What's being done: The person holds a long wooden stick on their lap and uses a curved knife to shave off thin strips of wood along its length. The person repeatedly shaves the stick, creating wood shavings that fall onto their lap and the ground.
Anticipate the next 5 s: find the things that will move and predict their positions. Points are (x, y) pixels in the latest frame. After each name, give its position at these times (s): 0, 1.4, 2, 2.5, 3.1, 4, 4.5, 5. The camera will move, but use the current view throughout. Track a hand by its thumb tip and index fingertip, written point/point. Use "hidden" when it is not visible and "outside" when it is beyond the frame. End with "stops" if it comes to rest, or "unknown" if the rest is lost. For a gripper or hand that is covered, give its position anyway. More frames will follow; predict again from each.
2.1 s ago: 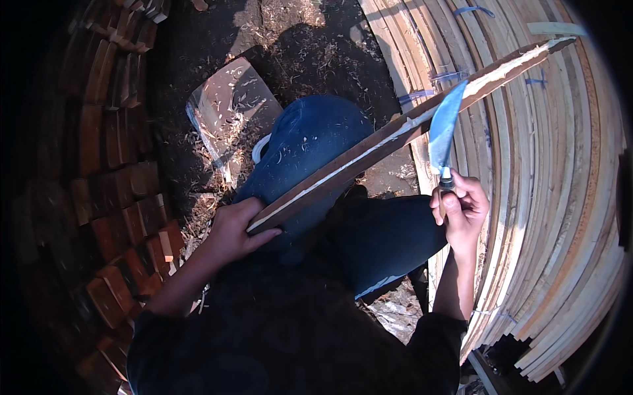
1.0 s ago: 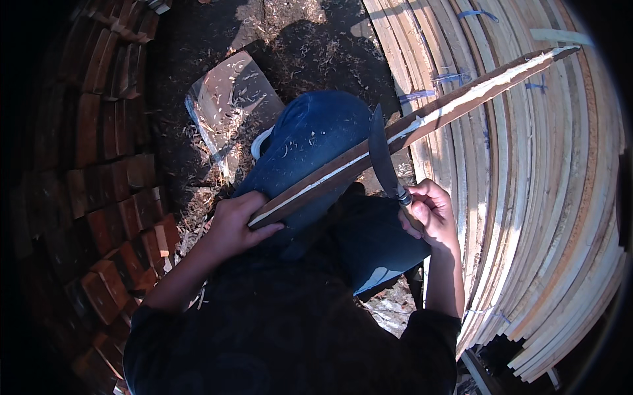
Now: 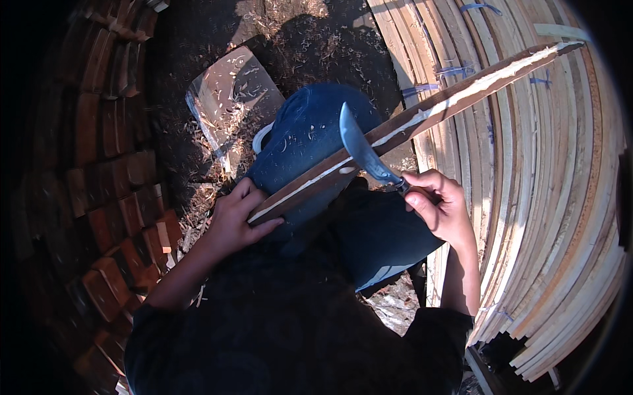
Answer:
long wooden stick: (384, 139) (381, 143) (393, 134) (366, 149) (364, 156) stops
curved knife: (370, 162) (405, 153) (382, 155) (423, 146) (387, 162) (408, 158) (458, 149) (403, 151)
left hand: (278, 223)/(265, 203) (280, 227)/(268, 202) (281, 226)/(268, 202) (255, 228)/(242, 205) (248, 241)/(232, 225) stops
right hand: (405, 197)/(404, 176) (420, 202)/(425, 180) (413, 191)/(410, 183) (423, 204)/(430, 184) (413, 207)/(420, 191) (423, 213)/(431, 190) (450, 210)/(457, 182) (420, 203)/(428, 182)

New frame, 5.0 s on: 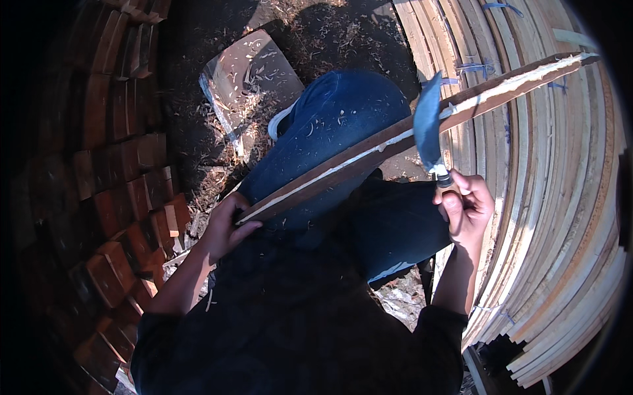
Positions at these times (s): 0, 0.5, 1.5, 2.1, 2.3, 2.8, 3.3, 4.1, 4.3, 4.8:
long wooden stick: (382, 146) (381, 145) (378, 148) (375, 148) (379, 146) (379, 146) (383, 140) (390, 137) (392, 132) (390, 119)
curved knife: (427, 142) (454, 144) (471, 133) (397, 151) (461, 132) (429, 142) (463, 143) (495, 144) (388, 177) (380, 161)
left hand: (261, 228)/(244, 212) (261, 225)/(244, 209) (262, 225)/(245, 211) (262, 224)/(245, 209) (262, 224)/(246, 210) (263, 223)/(246, 210) (268, 220)/(248, 210) (271, 217)/(249, 210) (271, 216)/(254, 204) (278, 215)/(265, 194)
right hand: (442, 196)/(451, 175) (452, 199)/(461, 179) (439, 197)/(448, 175) (431, 196)/(439, 175) (426, 191)/(435, 172) (417, 204)/(426, 183) (429, 204)/(434, 182) (455, 191)/(464, 173) (408, 209)/(419, 184) (387, 193)/(406, 185)

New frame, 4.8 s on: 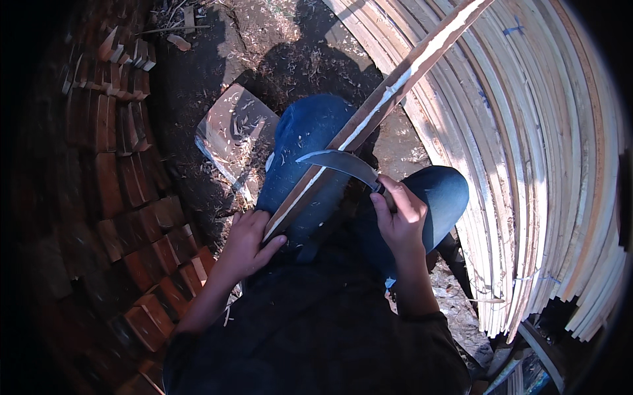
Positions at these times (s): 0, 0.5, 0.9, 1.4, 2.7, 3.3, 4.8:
long wooden stick: (358, 127) (370, 126) (369, 127) (374, 121) (364, 125) (372, 105) (362, 116)
curved knife: (354, 167) (364, 167) (372, 156) (395, 140) (389, 113) (385, 125) (461, 123)
left hand: (284, 239)/(269, 224) (295, 227)/(273, 226) (297, 224)/(274, 226) stops
right hand: (370, 193)/(384, 180) (377, 189)/(396, 182) (386, 180)/(406, 172) (408, 162)/(429, 162) (398, 157)/(417, 153) (403, 156)/(423, 158) (439, 147)/(442, 148)

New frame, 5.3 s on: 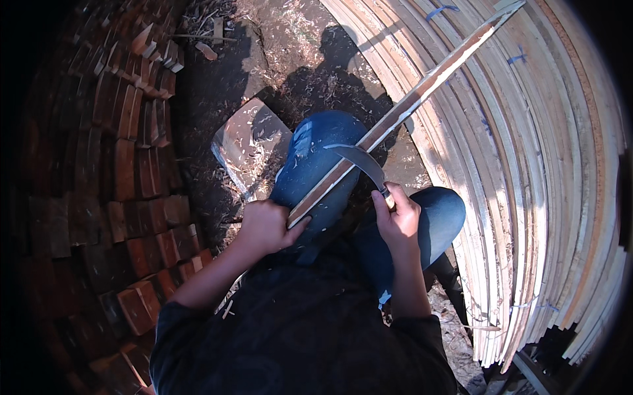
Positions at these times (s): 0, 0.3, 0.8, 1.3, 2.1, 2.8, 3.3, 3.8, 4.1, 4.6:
long wooden stick: (380, 131) (382, 131) (377, 146) (379, 146) (379, 146) (378, 146) (371, 142) (369, 139) (369, 142) (367, 145)
curved knife: (369, 166) (396, 147) (367, 174) (383, 170) (422, 149) (358, 178) (362, 187) (369, 181) (346, 185) (357, 179)
right hand: (375, 191)/(385, 183) (397, 180)/(405, 179) (379, 194)/(391, 188) (393, 194)/(405, 190) (426, 177)/(436, 178) (364, 199)/(375, 199) (363, 212)/(372, 210) (371, 210)/(376, 205) (353, 212)/(361, 206) (364, 199)/(374, 191)

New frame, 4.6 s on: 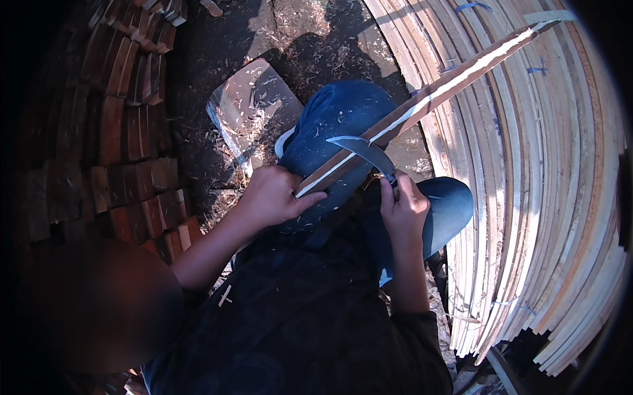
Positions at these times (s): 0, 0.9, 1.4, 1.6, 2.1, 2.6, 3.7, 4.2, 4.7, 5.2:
long wooden stick: (393, 123) (387, 126) (383, 129) (385, 127) (385, 131) (388, 131) (371, 138) (390, 127) (386, 121) (386, 119)
curved knife: (376, 157) (372, 160) (426, 131) (431, 128) (358, 169) (433, 130) (406, 137) (552, 179) (404, 136) (551, 191)
right hand: (380, 179)/(392, 173) (374, 182)/(388, 189) (422, 155)/(435, 162) (433, 151)/(441, 158) (365, 188)/(383, 198) (453, 151)/(461, 162) (408, 156)/(426, 165) (539, 183)/(523, 195) (412, 152)/(428, 162) (539, 196)/(524, 210)

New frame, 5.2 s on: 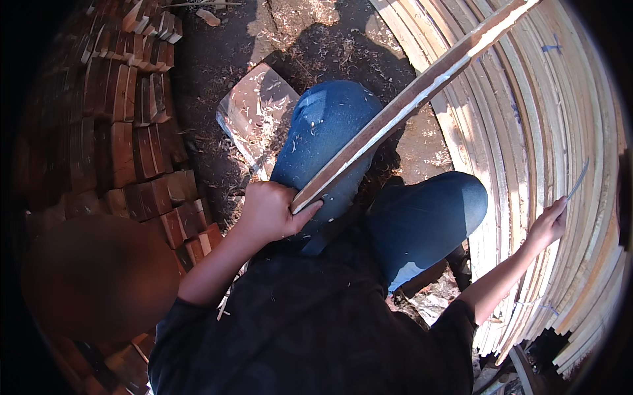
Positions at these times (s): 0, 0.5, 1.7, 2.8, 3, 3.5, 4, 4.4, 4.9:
long wooden stick: (386, 119) (380, 121) (343, 123) (358, 122) (361, 124) (367, 120) (374, 112) (371, 112) (380, 105)
curved knife: (575, 189) (468, 151) (445, 163) (430, 154) (356, 164) (360, 158) (401, 128) (356, 146) (392, 117)
left hand: (316, 206)/(291, 206) (315, 215)/(285, 202) (278, 233)/(261, 227) (314, 211)/(314, 206) (317, 208)/(317, 205) (319, 207)/(318, 199) (319, 205)/(321, 198) (319, 206)/(317, 204) (321, 204)/(320, 199)
right hand: (562, 195)/(545, 210) (464, 171)/(462, 182) (436, 186)/(432, 204) (426, 178)/(429, 185) (366, 188)/(384, 199) (369, 170)/(395, 176) (403, 147)/(419, 157) (374, 159)/(400, 170) (400, 127)/(432, 133)

